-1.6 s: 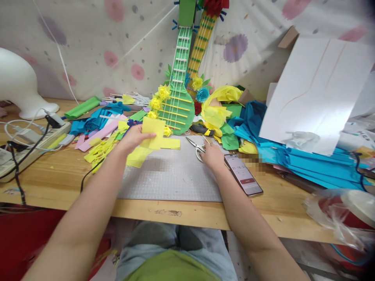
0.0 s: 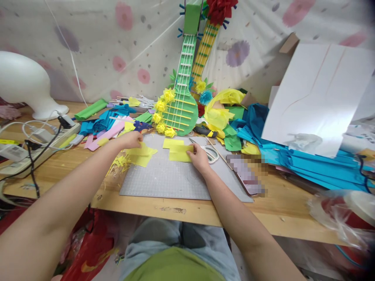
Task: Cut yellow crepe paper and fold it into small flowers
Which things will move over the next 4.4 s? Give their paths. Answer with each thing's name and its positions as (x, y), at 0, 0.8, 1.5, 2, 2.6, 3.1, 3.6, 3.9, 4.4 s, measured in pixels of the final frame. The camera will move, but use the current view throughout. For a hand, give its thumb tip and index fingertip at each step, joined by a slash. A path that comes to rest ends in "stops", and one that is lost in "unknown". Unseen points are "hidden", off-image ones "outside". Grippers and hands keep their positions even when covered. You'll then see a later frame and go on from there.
yellow crepe paper sheet: (180, 154) (197, 139) (178, 148) (179, 149) (199, 142) (201, 143) (192, 146) (183, 152) (189, 145)
narrow yellow crepe paper strip: (172, 143) (172, 143) (172, 143) (172, 143) (172, 143) (176, 143) (153, 132) (149, 136) (145, 137)
yellow crepe paper sheet: (143, 154) (173, 147) (170, 145) (172, 145) hidden hidden hidden hidden hidden
left hand: (142, 147)/(140, 144) (169, 146)/(168, 143) (172, 148)/(171, 139) (177, 146)/(176, 142) (169, 140)/(167, 137) (171, 145)/(169, 141) (148, 136)/(146, 135) (148, 133)/(147, 129) (162, 150)/(164, 144)
right hand: (189, 152)/(188, 147) (200, 144)/(205, 141) (181, 149)/(186, 147) (183, 150)/(186, 144) (203, 145)/(207, 143) (205, 145)/(208, 143) (196, 149)/(198, 146) (189, 153)/(190, 151) (193, 146)/(194, 143)

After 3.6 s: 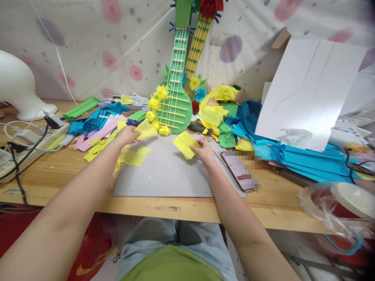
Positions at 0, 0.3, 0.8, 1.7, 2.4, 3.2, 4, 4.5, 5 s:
yellow crepe paper sheet: (186, 144) (178, 151) (183, 143) (169, 145) (169, 146) (180, 137) (175, 154) stops
narrow yellow crepe paper strip: (145, 130) (141, 135) (137, 136) stops
yellow crepe paper sheet: hidden hidden hidden hidden hidden (163, 143) (150, 142) stops
left hand: (141, 135)/(139, 134) (141, 132)/(139, 128) (156, 149)/(158, 143) (162, 151)/(167, 144) (160, 152)/(167, 144) (170, 155)/(169, 149) (168, 155)/(170, 155) (168, 153)/(168, 147) (169, 152)/(165, 143)
right hand: (190, 147)/(193, 144) (183, 151)/(184, 149) (187, 144)/(188, 141) (176, 148)/(174, 144) (176, 150)/(174, 146) (191, 139)/(189, 136) (183, 159)/(182, 152) (184, 154)/(185, 148) (184, 152)/(186, 145)

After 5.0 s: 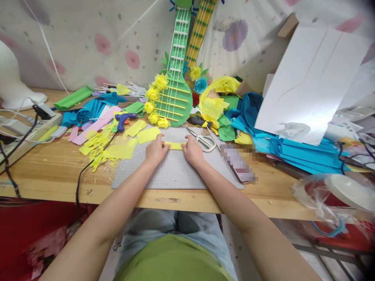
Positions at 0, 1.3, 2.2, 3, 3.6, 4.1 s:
left hand: (168, 145)/(164, 136) (175, 148)/(171, 145) (164, 145)/(166, 140) (177, 152)/(176, 149) (170, 148)/(173, 137) (169, 149)/(171, 148)
right hand: (183, 145)/(185, 138) (178, 147)/(183, 144) (190, 147)/(186, 141) (180, 145)/(177, 145) (181, 150)/(177, 150) (178, 148)/(177, 148)

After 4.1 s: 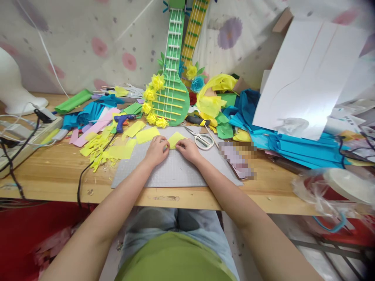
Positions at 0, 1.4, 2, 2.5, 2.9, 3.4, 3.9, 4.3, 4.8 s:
left hand: (167, 148)/(170, 147) (171, 147)/(173, 147) (171, 147)/(172, 147) (163, 147)/(171, 142) (166, 147)/(167, 144) (172, 151)/(172, 144) (174, 148)/(171, 145) (175, 151)/(175, 146) (176, 147)/(174, 148)
right hand: (176, 147)/(176, 147) (178, 146)/(176, 145) (184, 147)/(178, 142) (180, 146)/(176, 143) (180, 147)/(177, 145) (179, 148)/(176, 146) (175, 150)/(173, 144) (181, 149)/(178, 143) (187, 149)/(182, 138)

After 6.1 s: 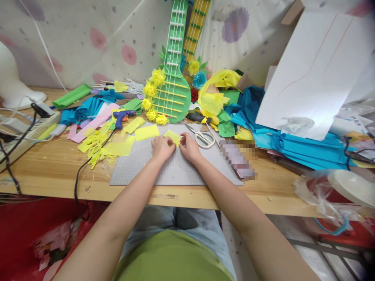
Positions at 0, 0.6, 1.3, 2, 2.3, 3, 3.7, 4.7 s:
left hand: (174, 144)/(172, 145) (174, 144)/(173, 144) (167, 145)/(173, 144) (167, 145)/(169, 135) (166, 145)/(167, 134) (165, 149)/(170, 140) (169, 146)/(171, 141) (169, 146)/(170, 146)
right hand: (182, 145)/(180, 136) (180, 145)/(178, 137) (183, 145)/(177, 139) (181, 147)/(176, 138) (183, 144)/(179, 136) (181, 152)/(172, 141) (185, 143)/(178, 137) (180, 148)/(173, 141)

